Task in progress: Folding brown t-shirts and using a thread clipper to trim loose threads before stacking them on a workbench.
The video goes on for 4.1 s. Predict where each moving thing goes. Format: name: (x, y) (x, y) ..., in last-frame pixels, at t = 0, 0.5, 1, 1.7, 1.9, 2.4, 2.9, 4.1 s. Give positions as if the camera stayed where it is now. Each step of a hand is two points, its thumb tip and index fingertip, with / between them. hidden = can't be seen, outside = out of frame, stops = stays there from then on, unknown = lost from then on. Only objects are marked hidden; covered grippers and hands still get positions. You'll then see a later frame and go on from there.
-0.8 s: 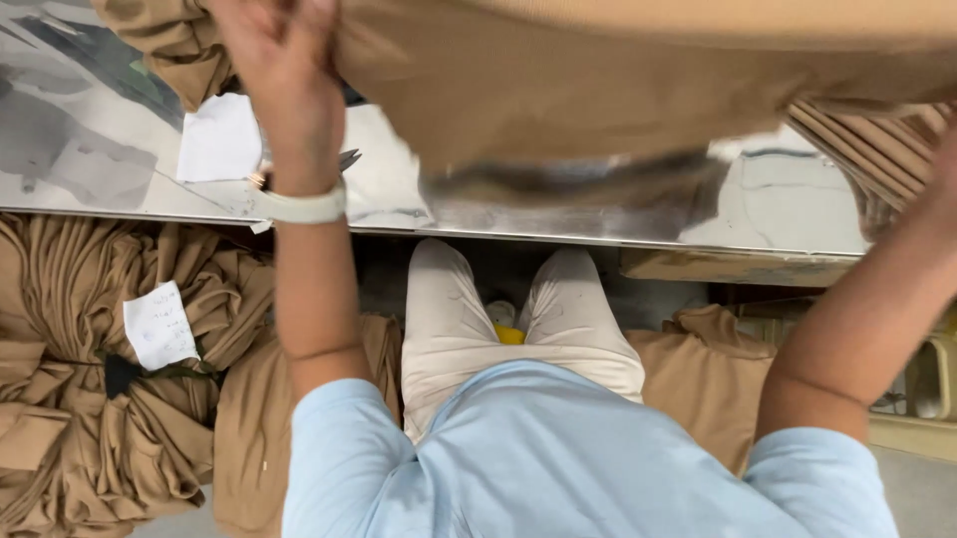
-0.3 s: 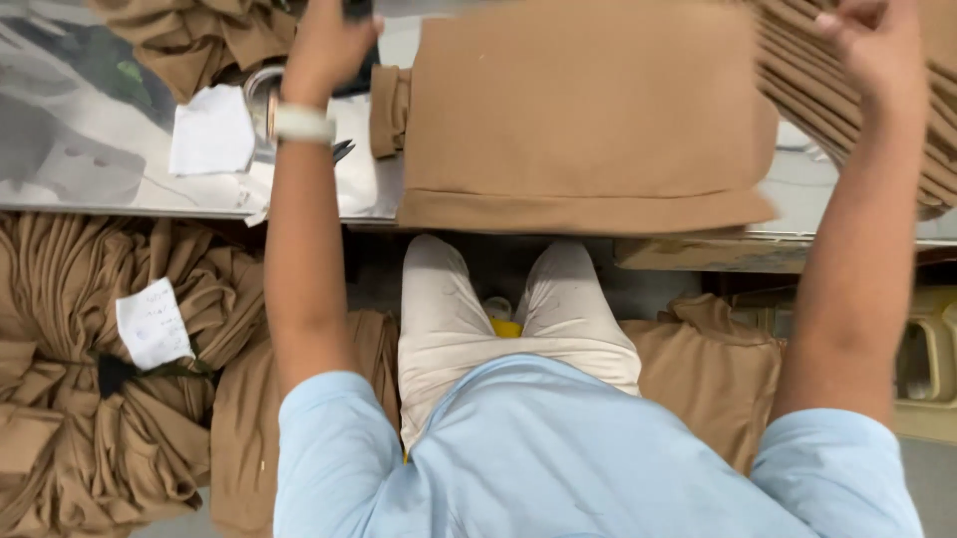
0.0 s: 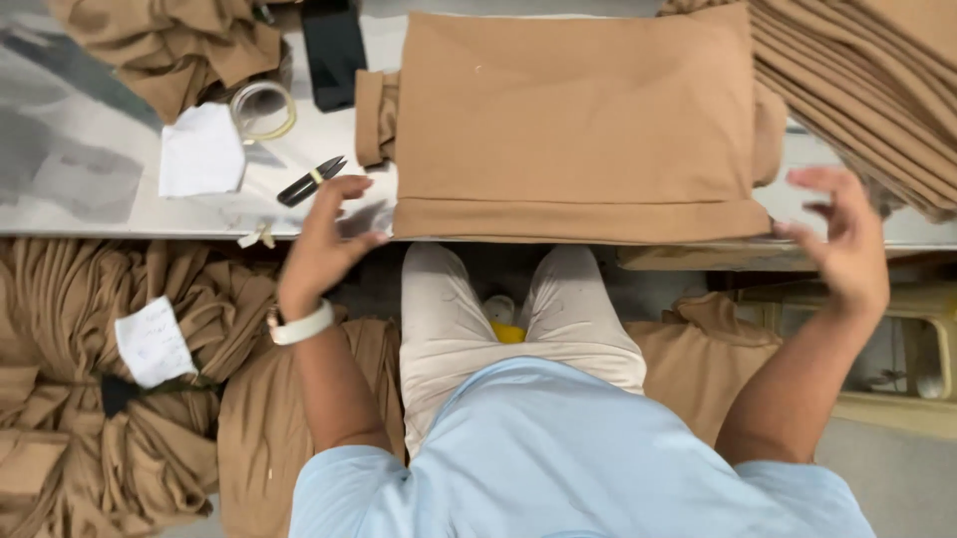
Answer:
brown t-shirt: (576, 127) (578, 134) (569, 142) (557, 142) (561, 134) (586, 128) (588, 131) (590, 136)
left hand: (385, 234)/(368, 186) (409, 226)/(392, 214) (429, 244)/(400, 208) (419, 229)/(407, 218) (431, 237)/(446, 226) (501, 212)/(497, 217) (501, 219)/(498, 222) (483, 227)/(486, 234)
right hand: (781, 221)/(795, 183) (731, 184)/(749, 155) (420, 210)/(415, 216) (452, 204)/(435, 198) (548, 161)/(519, 166) (516, 180)/(508, 166) (551, 140)/(547, 152) (500, 176)/(502, 179)

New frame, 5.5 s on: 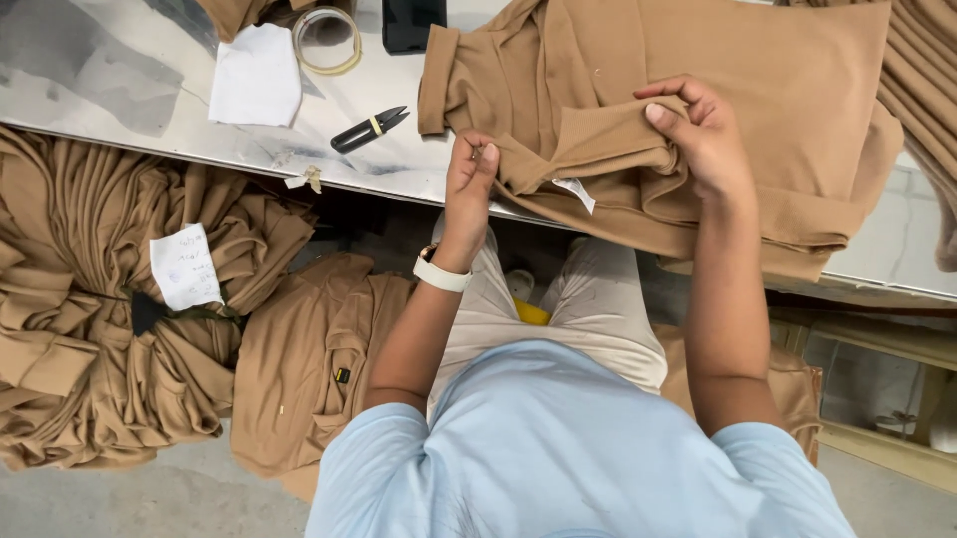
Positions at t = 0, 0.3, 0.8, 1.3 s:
brown t-shirt: (673, 127) (662, 124) (659, 129) (651, 130)
left hand: (490, 147)/(493, 151) (469, 154)/(466, 156) (549, 159)/(542, 120) (423, 117)/(415, 121)
right hand: (648, 110)/(643, 95) (676, 99)/(676, 74) (897, 206)/(900, 194) (796, 262)/(827, 234)

